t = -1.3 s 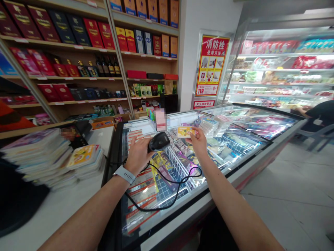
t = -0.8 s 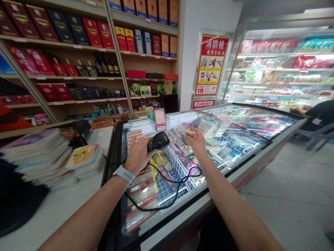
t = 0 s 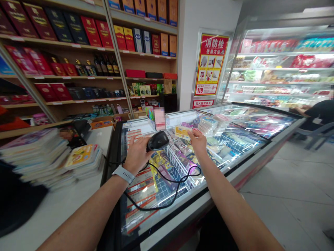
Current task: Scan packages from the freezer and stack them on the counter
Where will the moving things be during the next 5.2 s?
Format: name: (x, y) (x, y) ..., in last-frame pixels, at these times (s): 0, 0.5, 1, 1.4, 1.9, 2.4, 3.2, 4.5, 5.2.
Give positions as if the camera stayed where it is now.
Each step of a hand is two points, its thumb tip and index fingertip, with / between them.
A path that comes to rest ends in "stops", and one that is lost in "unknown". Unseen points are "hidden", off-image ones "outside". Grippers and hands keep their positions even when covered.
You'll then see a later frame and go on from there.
yellow-labeled plastic food box: (184, 132) (184, 130) (184, 131) (186, 128) (184, 129) (183, 129) (183, 129) (186, 128) (197, 131)
right hand: (188, 131)/(189, 133) (189, 132)/(191, 130) (189, 133)/(191, 131) (188, 134)/(192, 132) (187, 134)/(191, 134) (186, 135)/(189, 134) (185, 135)/(190, 134) (189, 133)/(193, 132) (205, 136)/(201, 135)

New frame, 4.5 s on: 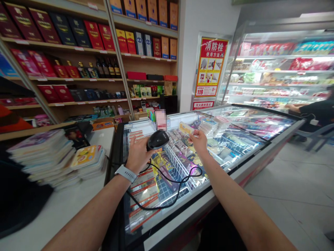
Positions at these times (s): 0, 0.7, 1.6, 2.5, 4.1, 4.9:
yellow-labeled plastic food box: (187, 130) (198, 132) (197, 133) (196, 134) (199, 132) (199, 132)
right hand: (190, 134)/(194, 133) (205, 138)/(202, 136) (204, 139)/(201, 133) (198, 137)/(197, 133) (98, 155)/(97, 146) (93, 162)/(91, 160)

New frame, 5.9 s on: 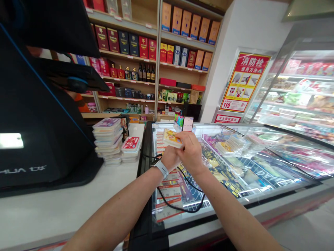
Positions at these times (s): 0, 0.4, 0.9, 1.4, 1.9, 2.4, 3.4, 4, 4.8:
yellow-labeled plastic food box: (173, 138) (207, 138) (214, 139) (214, 138) (211, 139) (208, 139) (207, 142) (206, 137) (209, 138)
right hand: (179, 143)/(174, 138) (207, 142)/(209, 137) (215, 144)/(217, 141) (217, 146)/(217, 143) (215, 146)/(217, 141) (214, 146)/(214, 144) (214, 146)/(214, 144) (213, 142)/(213, 140) (215, 144)/(216, 143)

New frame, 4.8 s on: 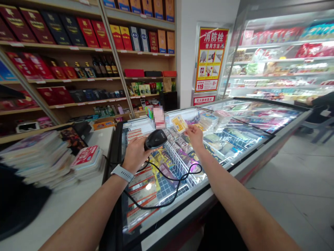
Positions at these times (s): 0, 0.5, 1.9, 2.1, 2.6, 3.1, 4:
yellow-labeled plastic food box: (180, 124) (179, 125) (196, 123) (197, 123) (197, 126) stops
right hand: (186, 128)/(187, 127) (185, 128)/(186, 127) (199, 128)/(199, 124) (201, 129)/(200, 125) (201, 132)/(198, 129) (200, 130)/(198, 130) (192, 128)/(190, 128)

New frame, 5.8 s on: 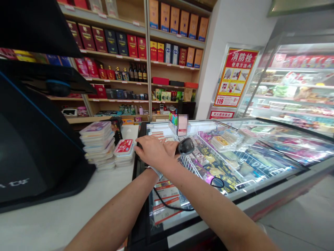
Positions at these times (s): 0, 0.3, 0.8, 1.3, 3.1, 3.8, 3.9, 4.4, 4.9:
red-labeled plastic food box: (124, 146) (124, 146) (123, 148) (122, 150) (162, 138) (198, 137) (201, 134) (202, 133) (205, 133)
right hand: (134, 147)/(136, 143) (120, 153)/(126, 142) (127, 157)/(127, 151) (127, 155)/(126, 151) (170, 146)/(167, 140) (203, 140)/(203, 134) (205, 140)/(205, 135) (208, 140)/(208, 136) (213, 139)/(212, 133)

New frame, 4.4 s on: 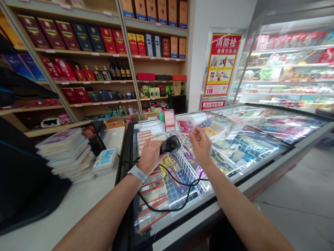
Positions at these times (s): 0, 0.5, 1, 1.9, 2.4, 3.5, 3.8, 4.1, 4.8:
red-labeled plastic food box: (186, 127) (191, 126) (190, 126) (193, 130) stops
right hand: (191, 134)/(192, 129) (198, 132)/(197, 126) (197, 132)/(198, 129) (199, 135)/(199, 133) stops

